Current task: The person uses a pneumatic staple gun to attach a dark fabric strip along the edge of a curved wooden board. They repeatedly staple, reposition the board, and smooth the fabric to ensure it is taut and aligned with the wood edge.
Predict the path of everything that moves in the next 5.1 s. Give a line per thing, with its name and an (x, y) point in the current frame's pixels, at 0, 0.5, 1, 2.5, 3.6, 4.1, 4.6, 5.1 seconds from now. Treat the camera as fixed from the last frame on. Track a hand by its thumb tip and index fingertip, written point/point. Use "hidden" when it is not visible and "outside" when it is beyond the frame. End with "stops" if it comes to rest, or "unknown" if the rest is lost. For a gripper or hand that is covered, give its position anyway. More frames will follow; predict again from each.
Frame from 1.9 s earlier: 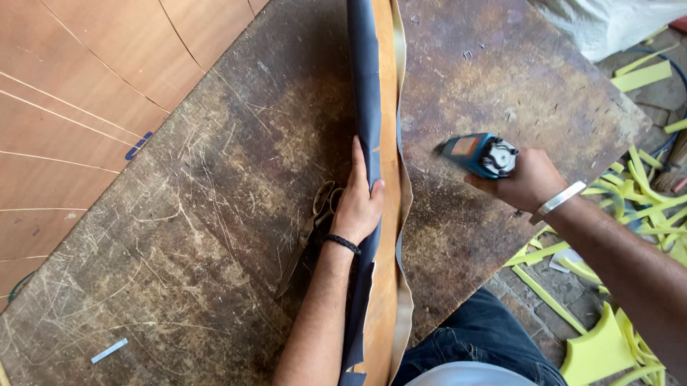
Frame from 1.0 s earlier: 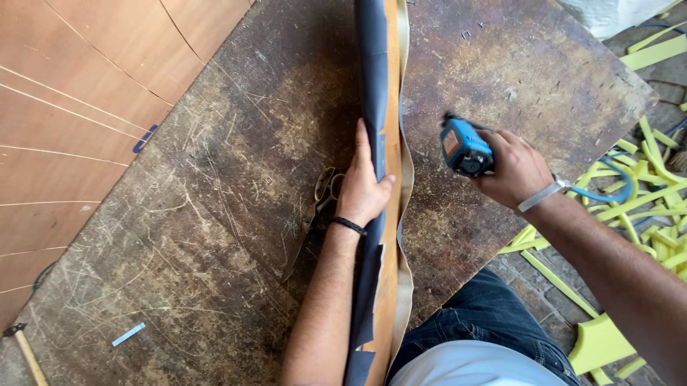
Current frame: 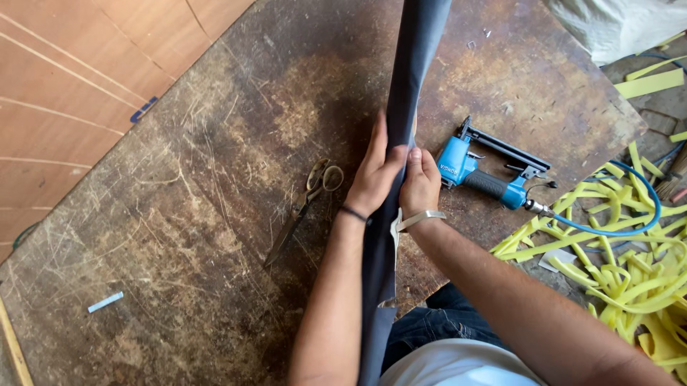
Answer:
blue pneumatic staple gun: (485, 172) (485, 172) (487, 175) (461, 202) (408, 212) (400, 221) (399, 240) (418, 214)
curved wooden board with dark fabric: (391, 198) (400, 207) (383, 218) (374, 200) (380, 180) stops
strip of staples: (105, 302) (105, 302) (105, 302) (105, 302) (105, 302) (155, 273) (312, 255) hidden
left hand: (408, 145)/(383, 104) (416, 189)/(390, 147) (381, 190)/(358, 140) (360, 184)/(335, 144) (222, 274)/(217, 255) (159, 265)/(155, 260) (329, 225)/(329, 205) (327, 251)/(359, 248)
right hand: (418, 148)/(403, 152) (421, 153)/(409, 161) (446, 214)/(467, 168) (440, 217)/(441, 207) (410, 216)/(392, 214) (396, 228)/(385, 225) (401, 246)/(377, 234) (424, 215)/(398, 206)

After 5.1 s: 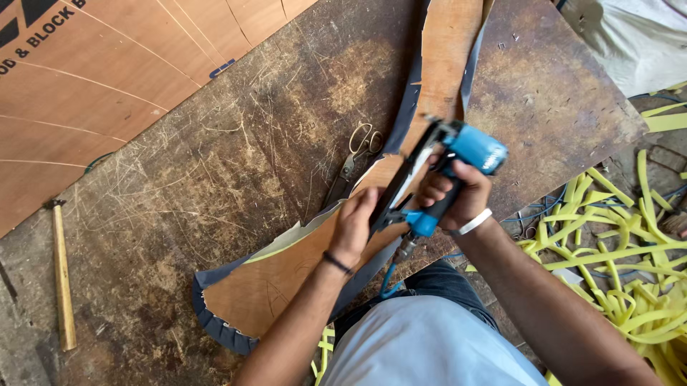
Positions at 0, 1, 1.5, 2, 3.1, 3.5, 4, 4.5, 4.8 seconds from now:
blue pneumatic staple gun: (451, 172) (516, 142) (518, 148) (518, 148) (518, 148) (515, 143) (458, 121) (448, 149) (499, 146)
curved wooden board with dark fabric: (413, 150) (414, 174) (412, 183) (408, 171) (403, 165) (404, 160) (405, 162) (404, 167) (408, 161)
left hand: (369, 188)/(394, 197) (354, 198)/(349, 193) (356, 198)/(352, 199) (388, 197)/(390, 200) (406, 146)/(395, 102) (406, 150)/(395, 103) (405, 149)/(396, 103) (410, 164)/(397, 100) (424, 145)/(413, 93)
right hand: (459, 167)/(435, 162) (496, 165)/(510, 126) (412, 171)/(419, 162) (431, 138)/(425, 141) (421, 131)/(420, 139) (495, 163)/(514, 127) (448, 136)/(455, 120) (442, 164)/(451, 153) (477, 166)/(498, 136)

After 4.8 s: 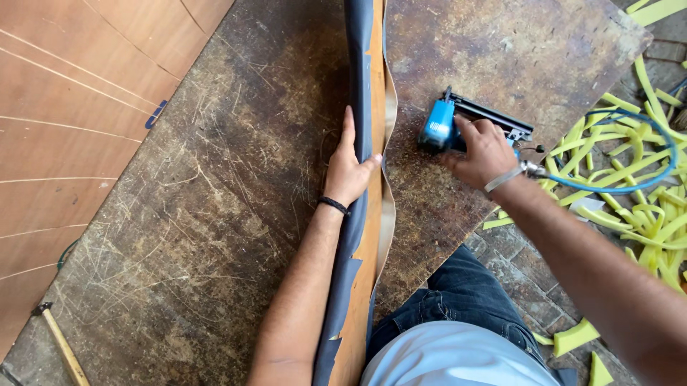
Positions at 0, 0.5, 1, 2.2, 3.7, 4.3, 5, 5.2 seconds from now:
blue pneumatic staple gun: (464, 127) (461, 141) (461, 141) (465, 141) (462, 172) stops
curved wooden board with dark fabric: (371, 172) (376, 176) (372, 179) (381, 173) (379, 191) (372, 198) stops
left hand: (381, 155)/(347, 103) (398, 144)/(375, 85) (356, 188)/(359, 157) (374, 188)/(354, 137) (395, 158)/(374, 102) (369, 173)/(358, 140) (369, 212)/(350, 168) (365, 213)/(344, 164)
right hand: (446, 158)/(459, 117) (395, 170)/(389, 175) (392, 150)/(383, 162) (472, 168)/(473, 128) (378, 205)/(377, 212) (391, 179)/(381, 191) (381, 179)/(376, 186) (372, 174)/(373, 182)

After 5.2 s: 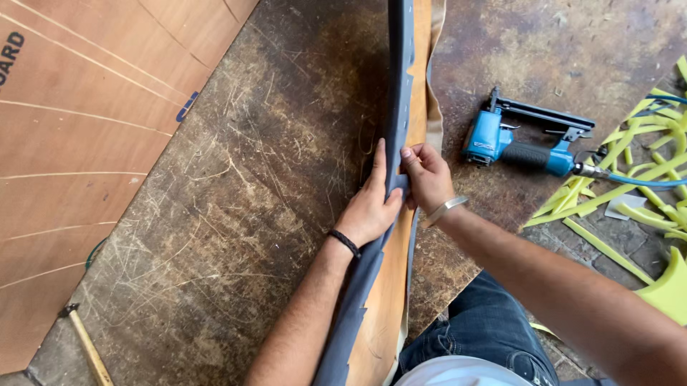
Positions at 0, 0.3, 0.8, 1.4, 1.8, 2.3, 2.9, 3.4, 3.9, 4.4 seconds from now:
blue pneumatic staple gun: (520, 139) (511, 135) (459, 131) (456, 164) (456, 170) (453, 169) (483, 152) stops
curved wooden board with dark fabric: (404, 172) (405, 170) (405, 168) (404, 181) (406, 186) (407, 186) (402, 186) (402, 187) (373, 188) (377, 181)
left hand: (398, 191)/(374, 139) (396, 188)/(374, 133) (394, 188)/(375, 134) (397, 187)/(379, 128) (398, 187)/(380, 128) (400, 193)/(381, 127) (408, 156)/(390, 98) (407, 155)/(385, 118) (334, 233)/(345, 200) (353, 215)/(340, 179)
right hand: (403, 150)/(404, 158) (488, 167)/(506, 109) (445, 159)/(447, 132) (451, 193)/(452, 169) (450, 200)/(455, 178) (448, 196)/(455, 174) (397, 214)/(401, 223) (386, 210)/(390, 229) (353, 222)/(354, 240) (362, 223)/(366, 238)

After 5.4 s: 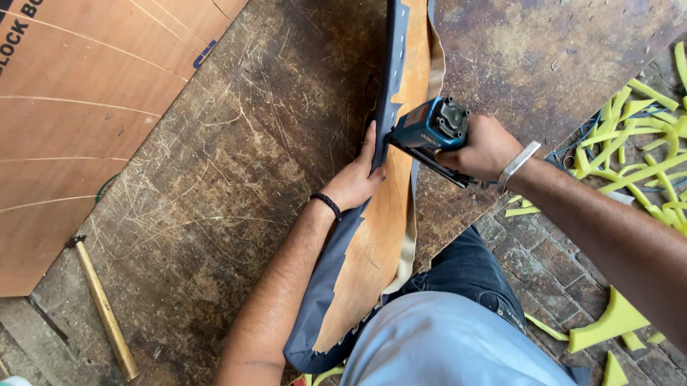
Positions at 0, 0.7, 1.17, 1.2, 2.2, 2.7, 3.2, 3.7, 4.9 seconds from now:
blue pneumatic staple gun: (432, 131) (468, 129) (497, 124) (497, 124) (497, 124) (425, 164) (405, 164) (434, 153) (442, 127)
curved wooden board with dark fabric: (397, 155) (403, 154) (404, 154) (404, 154) (377, 151) (376, 143) (380, 139) (381, 145) (360, 145)
left hand: (383, 172)/(367, 123) (392, 175)/(370, 122) (379, 160)/(371, 129) (376, 159)/(372, 130) (355, 213)/(339, 161) (357, 204)/(341, 153) (360, 201)/(344, 151) (361, 208)/(342, 158) (303, 241)/(327, 213)
right hand: (446, 161)/(459, 157) (474, 152)/(482, 123) (359, 197)/(369, 217) (355, 198)/(367, 218) (439, 160)/(444, 139) (427, 187)/(438, 180) (408, 197)/(420, 192) (433, 178)/(455, 170) (329, 253)/(345, 269)

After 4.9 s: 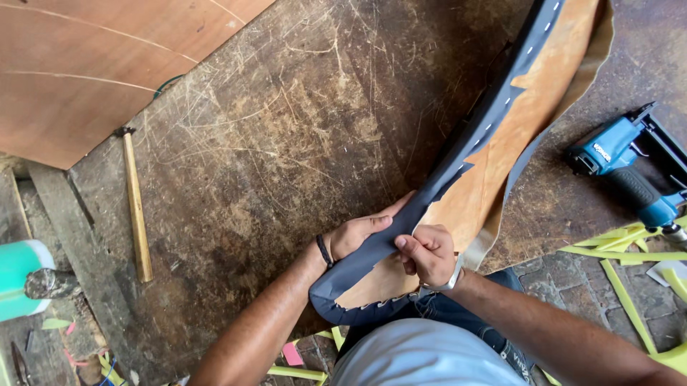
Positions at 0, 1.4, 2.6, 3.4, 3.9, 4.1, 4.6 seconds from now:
blue pneumatic staple gun: (628, 163) (479, 224) (426, 277) (400, 288) (353, 334) (381, 311) (620, 164)
curved wooden board with dark fabric: (496, 139) (492, 142) (482, 159) (473, 164) (467, 167) (465, 168) (494, 155)
left hand: (388, 217)/(414, 195) (415, 222)/(424, 174) (385, 248)/(400, 213) (380, 246)/(398, 208) (361, 203)/(399, 204) (354, 199)/(393, 196) (381, 289)/(378, 233)
right hand: (401, 239)/(410, 261) (487, 251)/(500, 251) (439, 296)/(452, 282) (420, 300)/(438, 289) (406, 323)/(396, 292) (422, 315)/(428, 288) (600, 187)/(632, 144)

